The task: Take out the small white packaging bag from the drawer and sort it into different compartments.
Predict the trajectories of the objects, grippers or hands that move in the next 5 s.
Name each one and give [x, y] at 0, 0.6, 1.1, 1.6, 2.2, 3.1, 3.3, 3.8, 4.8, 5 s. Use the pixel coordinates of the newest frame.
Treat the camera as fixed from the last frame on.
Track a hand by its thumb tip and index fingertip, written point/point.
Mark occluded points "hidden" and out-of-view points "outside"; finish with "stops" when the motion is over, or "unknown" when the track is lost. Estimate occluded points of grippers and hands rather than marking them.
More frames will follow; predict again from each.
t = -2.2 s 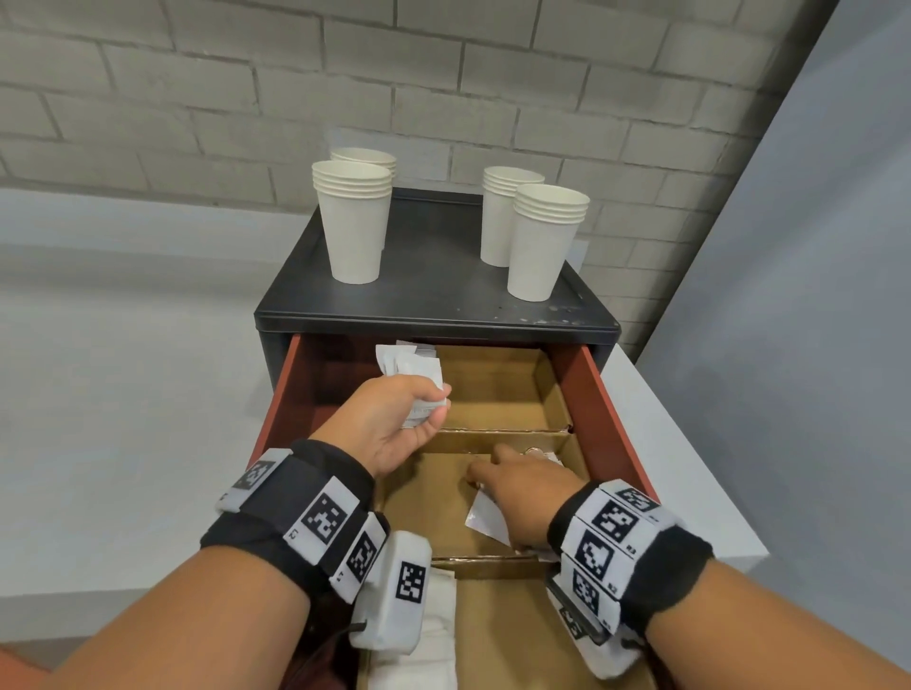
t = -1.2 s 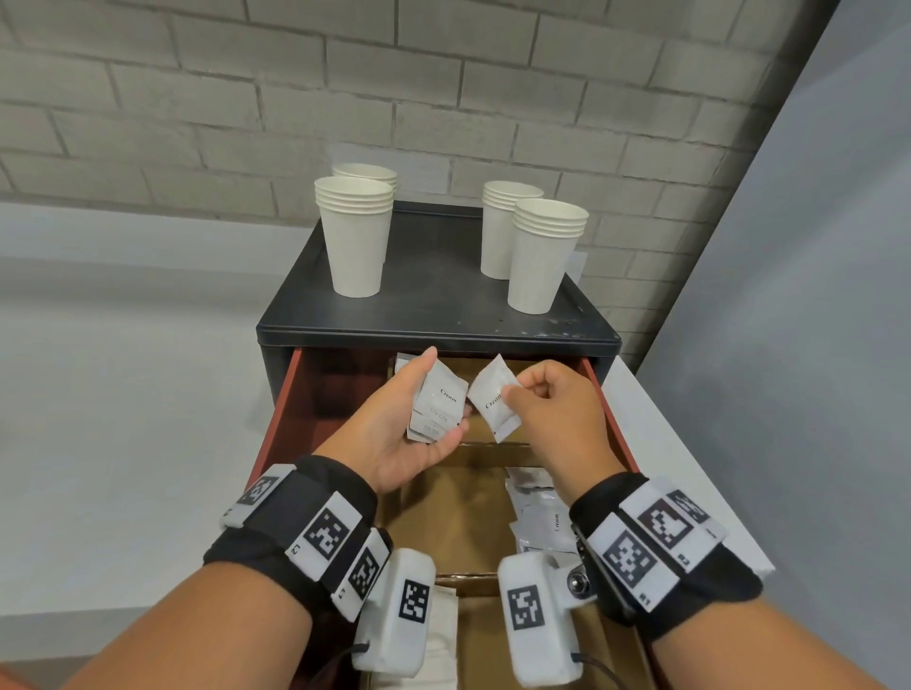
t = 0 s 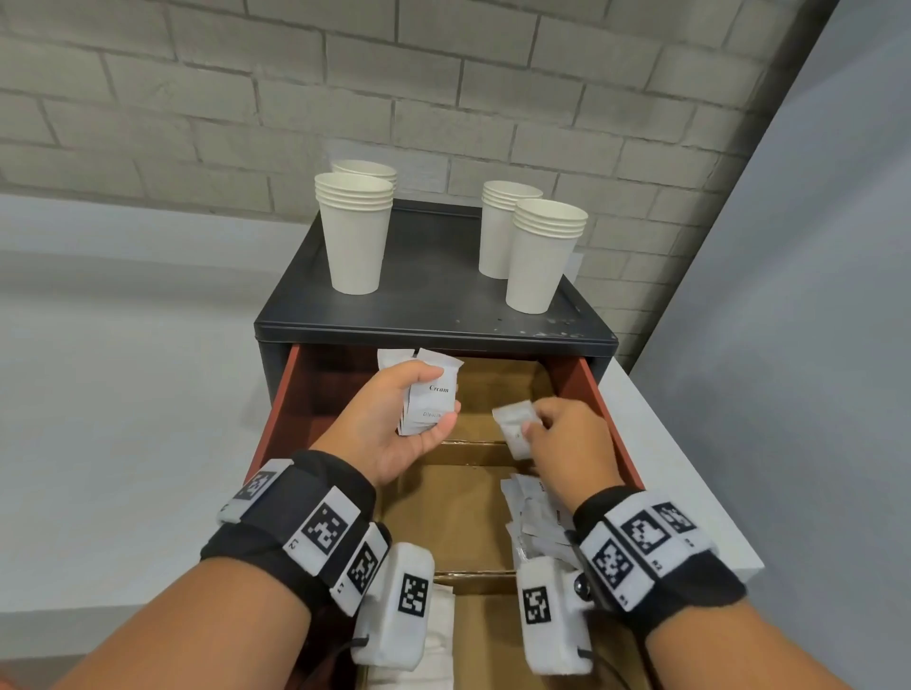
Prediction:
thick stack of white sachets: [430, 393] [445, 407] [437, 393] [434, 399] [436, 393] [437, 392] [449, 403] [436, 394] [450, 408] [456, 410]
left hand: [443, 372]/[437, 369] [470, 388]/[468, 378] [460, 396]/[444, 380] [454, 378]/[447, 385] [469, 401]/[465, 375] [457, 384]/[442, 368] [480, 386]/[481, 376] [459, 388]/[441, 377] [485, 412]/[476, 378] [503, 408]/[499, 378]
right hand: [528, 416]/[515, 415] [518, 379]/[514, 380] [495, 433]/[488, 433] [535, 467]/[526, 444] [469, 424]/[481, 377] [490, 395]/[484, 361] [473, 401]/[468, 366] [511, 516]/[515, 490] [492, 418]/[489, 390] [481, 423]/[467, 380]

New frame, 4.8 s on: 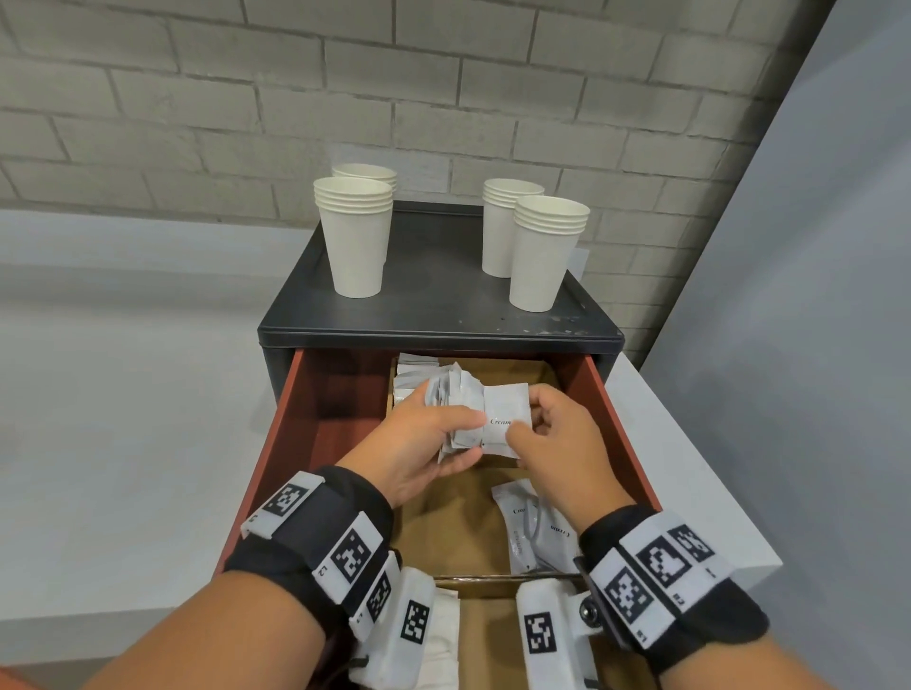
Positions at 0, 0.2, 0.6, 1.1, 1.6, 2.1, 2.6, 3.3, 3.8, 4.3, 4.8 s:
thick stack of white sachets: [455, 408] [461, 411] [447, 397] [441, 402] [450, 406] [447, 403] [447, 401] [450, 408] [462, 416] [472, 460] [450, 483]
left hand: [490, 412]/[481, 378] [508, 408]/[503, 378] [472, 397]/[454, 372] [461, 403]/[438, 378] [470, 409]/[453, 381] [468, 401]/[450, 377] [479, 388]/[478, 376] [469, 387]/[452, 371] [484, 380]/[487, 379] [508, 423]/[520, 423] [478, 401]/[485, 431]
right hand: [498, 418]/[494, 390] [486, 424]/[471, 381] [540, 518]/[518, 488] [528, 432]/[523, 425] [514, 425]/[509, 414] [521, 404]/[527, 371] [498, 428]/[481, 413] [514, 400]/[507, 387] [483, 404]/[470, 417] [447, 454]/[460, 372] [419, 487]/[426, 421]

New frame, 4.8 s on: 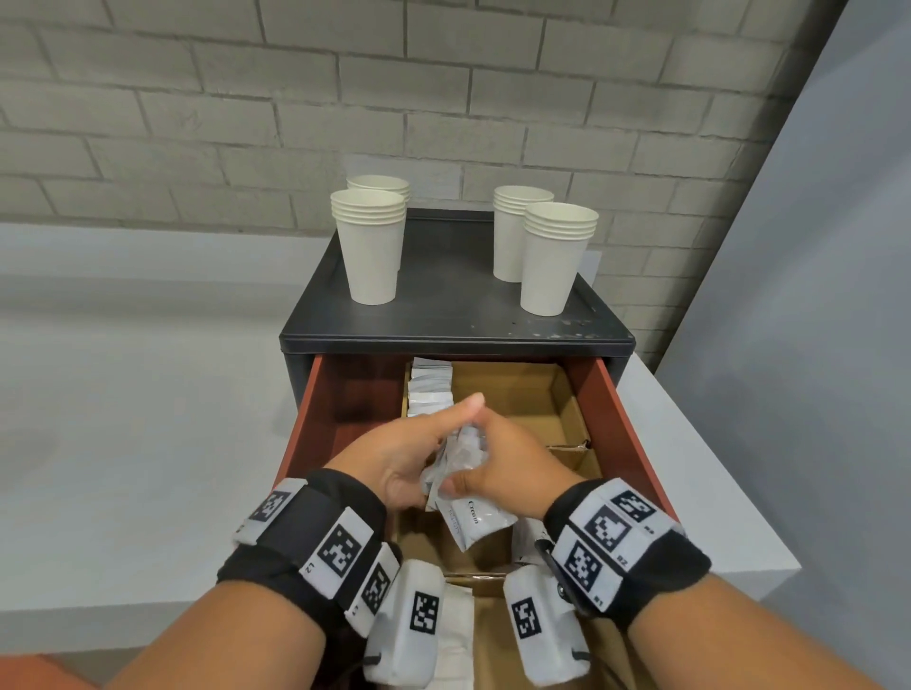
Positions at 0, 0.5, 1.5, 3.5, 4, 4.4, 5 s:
thick stack of white sachets: [463, 484] [426, 522] [431, 517] stops
left hand: [489, 404]/[497, 433] [430, 442]/[434, 455] [417, 415]/[412, 438] [427, 448]/[416, 452] [422, 424]/[408, 445] [420, 420]/[403, 441] [429, 416]/[436, 453]
right hand: [433, 488]/[439, 424] [416, 564]/[410, 479] [443, 561]/[440, 510] [446, 565]/[461, 516] [413, 566]/[418, 497] [418, 570]/[430, 468] [413, 557]/[429, 481]

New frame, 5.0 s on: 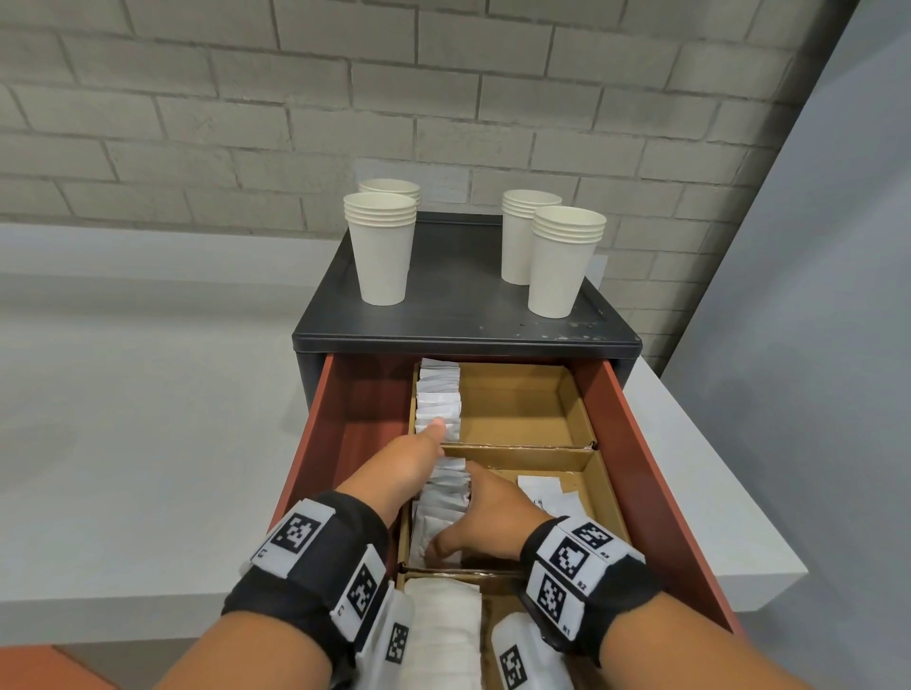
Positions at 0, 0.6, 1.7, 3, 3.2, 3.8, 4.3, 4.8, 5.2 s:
small bunch of white sachets: [552, 497] [552, 497] [537, 510] [738, 490] [797, 510] outside [598, 477] [519, 418] [498, 420]
left hand: [437, 415]/[444, 452] [437, 411]/[428, 435] [441, 423]/[429, 436] [567, 428]/[559, 429] [584, 425]/[586, 394] [654, 457]/[654, 431] [555, 419]/[582, 391] [450, 384]/[482, 377] [482, 406]/[481, 386]
right hand: [421, 554]/[437, 480] [447, 540]/[436, 492] [522, 561]/[525, 479] [663, 426]/[670, 385] [698, 434]/[720, 376] [769, 438]/[803, 361] [520, 429]/[545, 374] [486, 407]/[501, 348] [482, 395]/[482, 384]

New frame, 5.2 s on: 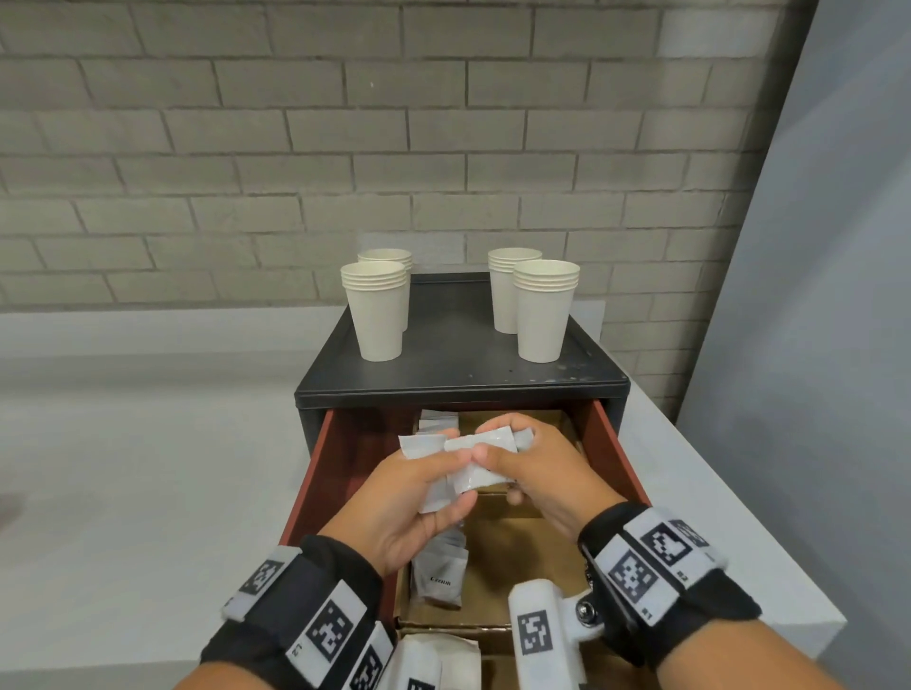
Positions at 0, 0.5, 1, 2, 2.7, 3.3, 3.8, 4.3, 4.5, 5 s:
small bunch of white sachets: [477, 461] [462, 435] [426, 444] [458, 487] [472, 467] [431, 585] [431, 587] [356, 574] stops
cardboard compartment tray: [505, 562] [505, 562] [505, 562] [505, 562] [505, 562] [505, 562] [505, 562] [508, 559] [510, 556] [442, 538]
left hand: [469, 450]/[468, 431] [440, 406]/[448, 412] [450, 430]/[448, 407] [486, 447]/[493, 467] [485, 510]/[477, 423] [432, 462]/[419, 471] [434, 467]/[415, 481] [423, 451]/[424, 457] [390, 410]/[381, 408] [287, 513]/[319, 500]
right hand: [469, 439]/[469, 429] [479, 437]/[473, 407] [495, 430]/[470, 414] [446, 497]/[439, 458] [457, 461]/[446, 450] [444, 576]/[419, 539] [428, 612]/[426, 578] [516, 633]/[522, 628] [537, 619]/[529, 636] [463, 597]/[449, 623]

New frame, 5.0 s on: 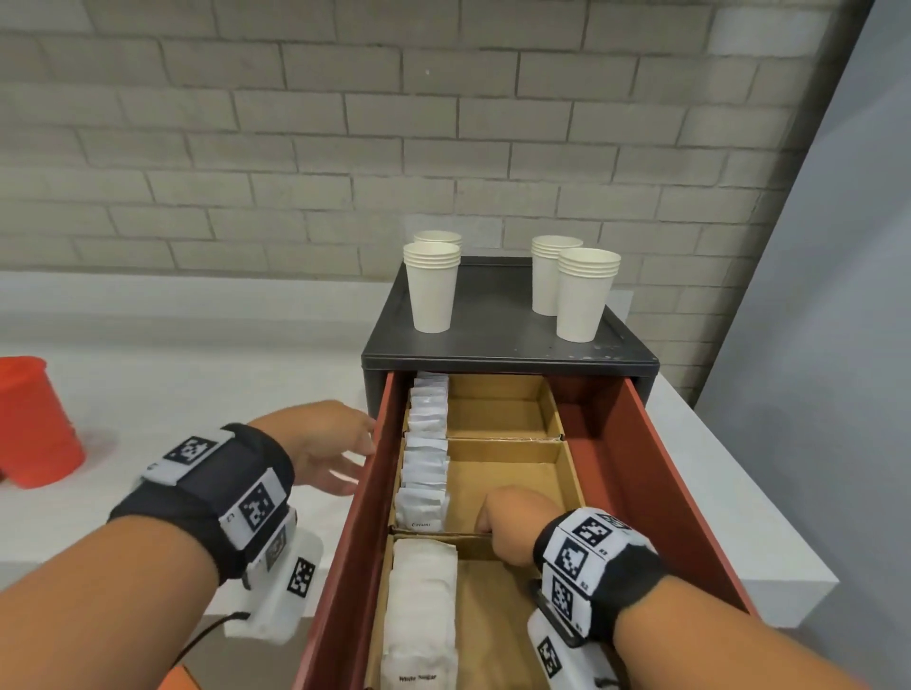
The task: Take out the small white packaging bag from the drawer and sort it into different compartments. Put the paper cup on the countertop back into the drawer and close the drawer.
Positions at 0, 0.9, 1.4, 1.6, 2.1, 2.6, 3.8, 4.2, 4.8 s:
stack of white paper cups: [431, 286] [431, 286] [431, 283] [433, 284] [448, 294] [581, 359] [593, 420] [623, 419] hidden
stack of white paper cups: [584, 294] [584, 294] [581, 294] [579, 297] [601, 300] [720, 320] [685, 354] [669, 367] [618, 437]
left hand: [363, 452]/[387, 445] [441, 307]/[402, 287] [462, 299]/[396, 265] [459, 296]/[406, 264] [487, 296]/[434, 276] [621, 369]/[564, 338] [573, 421]/[561, 388] [607, 365]/[598, 354] [661, 471]/[619, 397]
right hand: [505, 534]/[491, 554] [555, 310]/[568, 293] [537, 310]/[581, 288] [549, 307]/[597, 281] [562, 311]/[601, 286] [682, 342]/[701, 299] [660, 381]/[669, 328] [645, 393]/[651, 338] [655, 473]/[646, 442]

